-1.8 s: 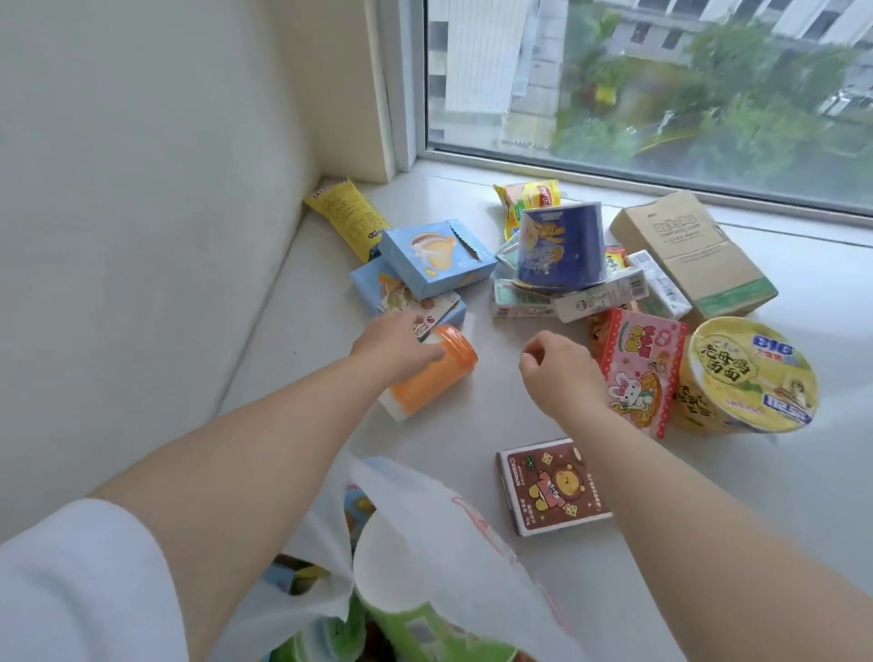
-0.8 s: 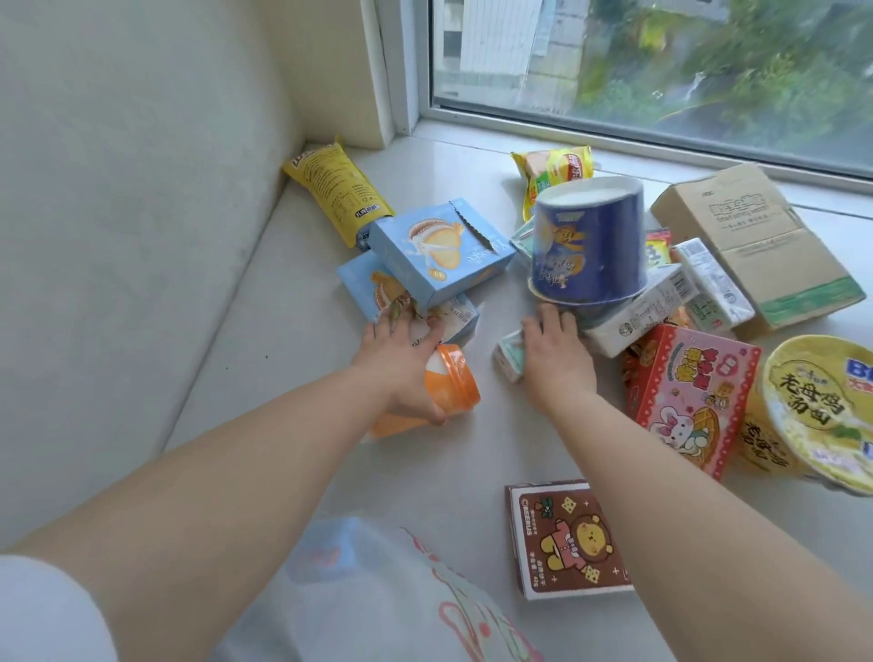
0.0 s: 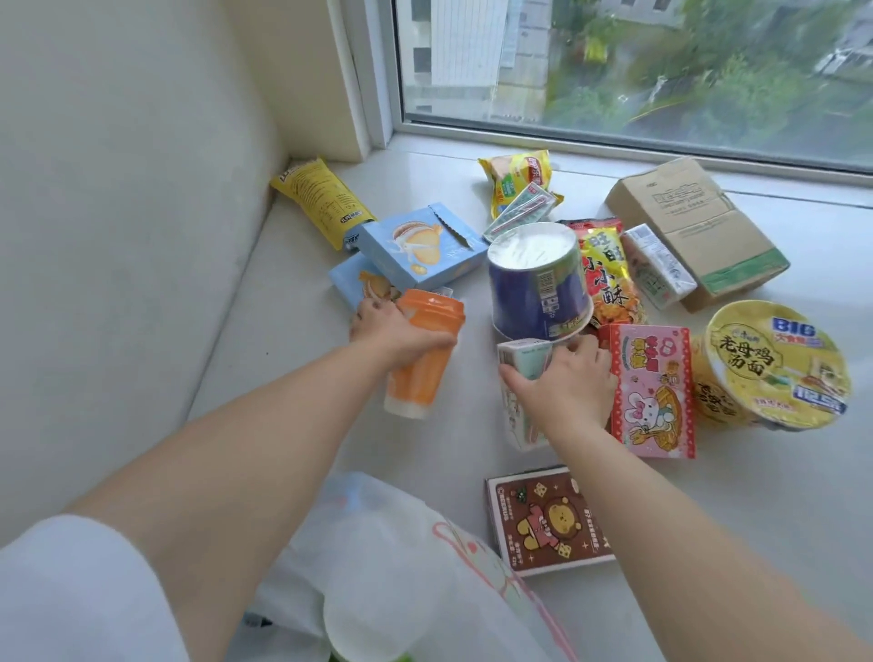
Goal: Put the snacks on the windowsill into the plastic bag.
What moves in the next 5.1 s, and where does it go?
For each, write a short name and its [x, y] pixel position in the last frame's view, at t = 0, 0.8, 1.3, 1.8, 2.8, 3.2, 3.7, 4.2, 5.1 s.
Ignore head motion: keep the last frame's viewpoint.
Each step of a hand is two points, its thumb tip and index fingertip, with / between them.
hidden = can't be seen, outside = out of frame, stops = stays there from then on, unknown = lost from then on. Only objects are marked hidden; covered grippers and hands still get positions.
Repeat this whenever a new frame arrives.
orange milk tea cup: [423, 352] [437, 357] [427, 413] outside outside outside outside stops
pair of small milk cartons: [529, 389] [549, 421] [597, 600] hidden outside outside outside outside outside
white plastic bag: [409, 580] [409, 580] [409, 580] [409, 580] [409, 580] [409, 580] [399, 577] [430, 572] [454, 491]
left hand: [452, 332]/[386, 299] [470, 351]/[400, 294] [504, 458]/[411, 350] outside outside/[345, 640] outside outside outside outside
right hand: [503, 357]/[556, 353] [508, 397]/[552, 391] [546, 517]/[562, 515] outside outside outside outside outside outside

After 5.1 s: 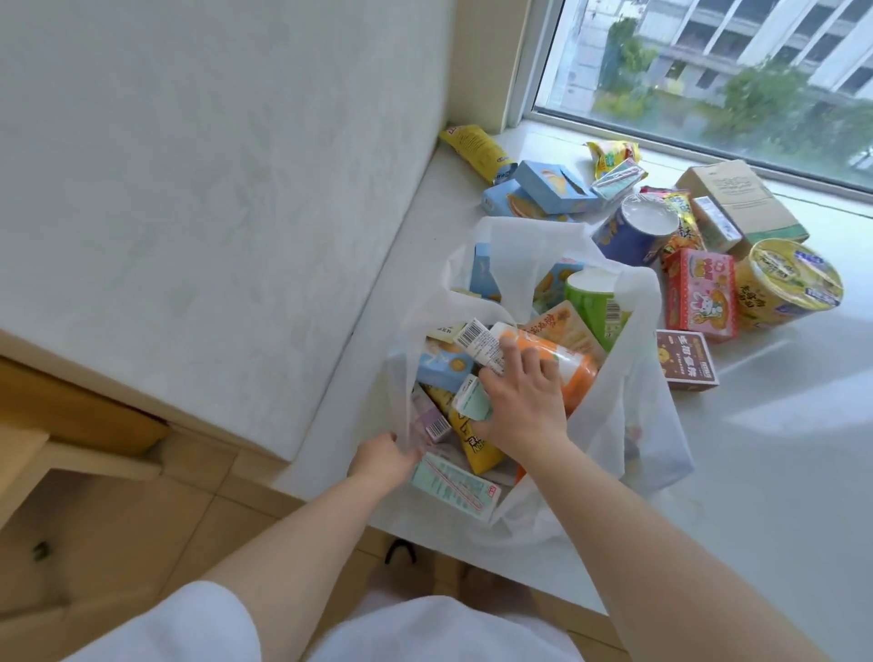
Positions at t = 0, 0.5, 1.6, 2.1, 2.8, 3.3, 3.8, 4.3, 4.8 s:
pair of small milk cartons: [477, 371] [484, 391] [485, 400] [496, 402] [524, 422] stops
white plastic bag: [532, 382] [533, 377] [536, 377] [529, 387] [520, 372] [544, 392] [544, 404] [538, 411] [531, 418]
left hand: [418, 439]/[396, 441] [405, 467]/[402, 468] [393, 473]/[400, 481] [404, 432]/[424, 453] [412, 403]/[417, 406] [414, 407]/[424, 421] [475, 364]/[457, 336] [573, 271]/[574, 239] [605, 248]/[606, 222]
right hand: [471, 413]/[482, 372] [460, 433]/[486, 392] [464, 443]/[487, 394] [525, 447]/[528, 429] [677, 430]/[678, 438] [735, 453]/[727, 443] [701, 388]/[688, 400] [782, 345]/[768, 363] [701, 320]/[709, 331]

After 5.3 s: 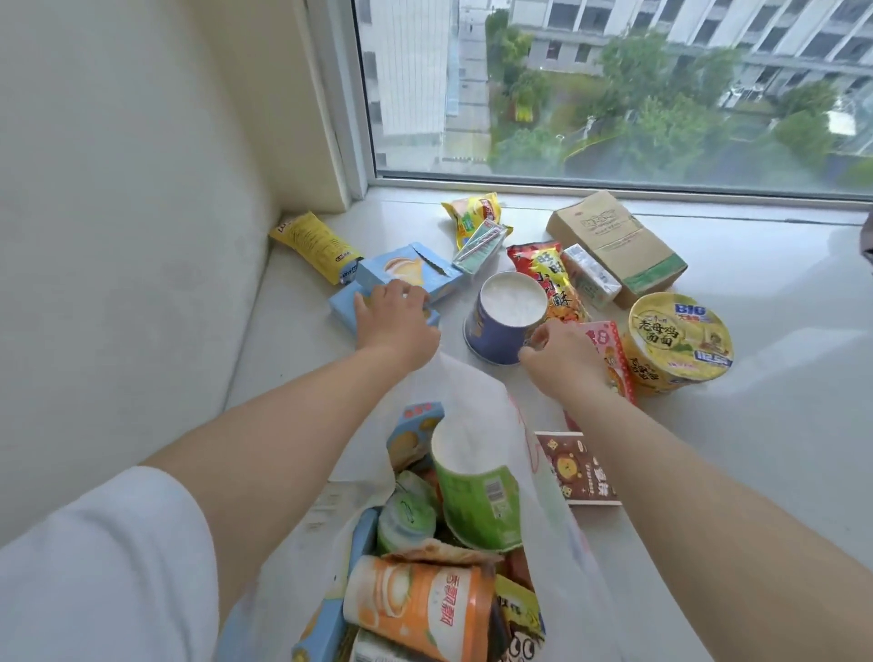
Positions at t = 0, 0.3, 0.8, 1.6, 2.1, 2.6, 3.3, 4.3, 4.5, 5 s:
white plastic bag: [423, 532] [423, 532] [423, 532] [423, 532] [423, 532] [423, 532] [423, 532] [423, 532] [452, 541] [431, 549]
light blue biscuit box: [409, 272] [407, 274] [409, 282] [438, 260] [375, 357] outside outside outside outside outside
dark blue noodle tub: [506, 317] [500, 314] [500, 314] [506, 302] [523, 359] [422, 603] [553, 638] [519, 648] outside outside
left hand: [431, 317]/[423, 290] [416, 289]/[404, 269] [413, 299]/[376, 267] [431, 252]/[399, 259] [356, 322]/[296, 334] [257, 571]/[194, 576] [349, 634]/[316, 600] [330, 588]/[358, 529] [280, 574]/[297, 491] [44, 517]/[75, 544]
right hand: [524, 346]/[532, 340] [492, 308]/[513, 274] [474, 310]/[506, 268] [482, 290]/[526, 241] [510, 353]/[593, 254] [414, 598]/[534, 452] [561, 623]/[633, 522] [504, 615]/[609, 496] [446, 646]/[550, 493] outside/[232, 589]

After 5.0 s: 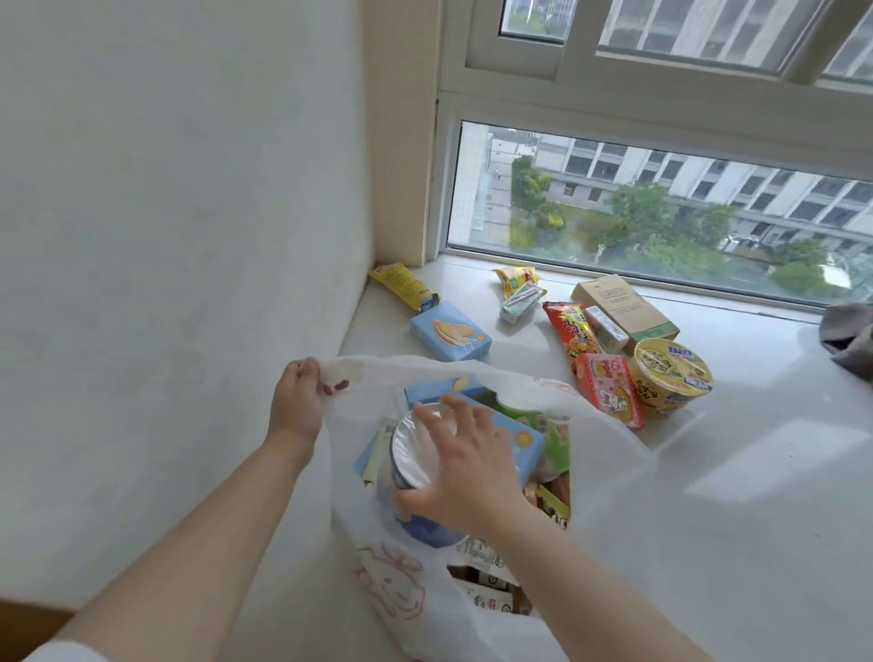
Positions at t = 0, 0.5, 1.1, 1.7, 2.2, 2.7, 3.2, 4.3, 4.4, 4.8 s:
white plastic bag: [477, 505] [489, 498] [499, 523] [495, 515] [500, 512] [498, 508] [454, 530] stops
dark blue noodle tub: [434, 471] [411, 501] [415, 483] [387, 513] [428, 545] [419, 563] [393, 593] stops
left hand: [308, 359]/[326, 372] [326, 360]/[328, 360] [398, 528]/[350, 520] [327, 536]/[334, 561] [372, 509]/[371, 542] [375, 483]/[380, 521] [448, 450]/[444, 429] [537, 310]/[532, 295] [535, 308]/[530, 293] [538, 307]/[521, 283]
right hand: [398, 490]/[414, 400] [389, 481]/[382, 440] [418, 435]/[434, 428] [391, 472]/[400, 457] [438, 513]/[429, 478] [424, 524]/[443, 510] [510, 445]/[512, 451] [586, 334]/[592, 328] [582, 330]/[594, 323] [561, 331]/[588, 319]

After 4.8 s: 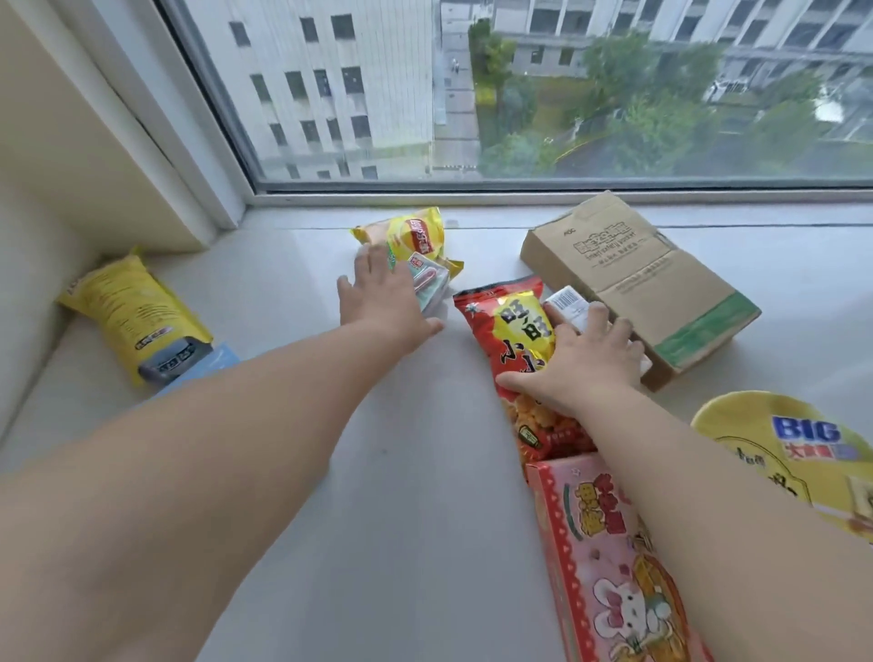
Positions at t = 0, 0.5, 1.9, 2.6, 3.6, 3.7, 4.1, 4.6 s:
yellow chip bag with milk carton: [412, 259] [415, 265] hidden outside outside outside stops
right hand: [495, 371]/[557, 317] [500, 356]/[542, 301] unknown

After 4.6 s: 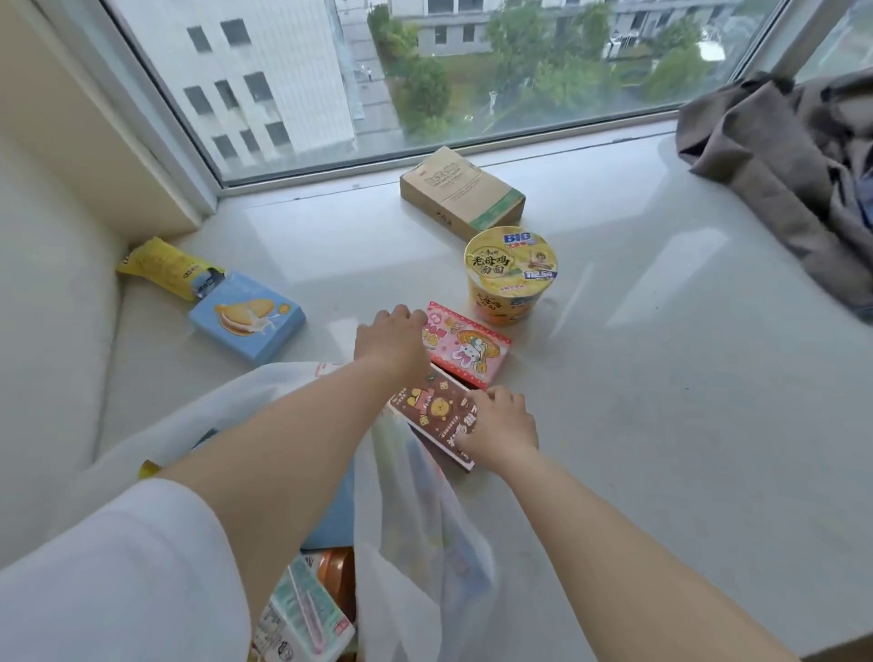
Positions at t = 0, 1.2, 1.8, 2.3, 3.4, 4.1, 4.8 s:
white plastic bag: [348, 525] [348, 525] [348, 525] [348, 525] [348, 525] [284, 561] [311, 520]
pink rabbit snack box: [461, 344] [446, 343] [347, 289] outside outside stops
brown bear biscuit box: [439, 412] [469, 418] [453, 405] [301, 514] outside outside outside
left hand: [420, 345]/[420, 316] [452, 379]/[461, 309] [374, 335]/[308, 226] outside/[152, 463] [54, 634]/[40, 612] outside outside
right hand: [458, 425]/[469, 387] [491, 462]/[487, 392] [444, 445]/[470, 403] [325, 576]/[370, 445] outside/[124, 608] outside [419, 523]/[413, 561]

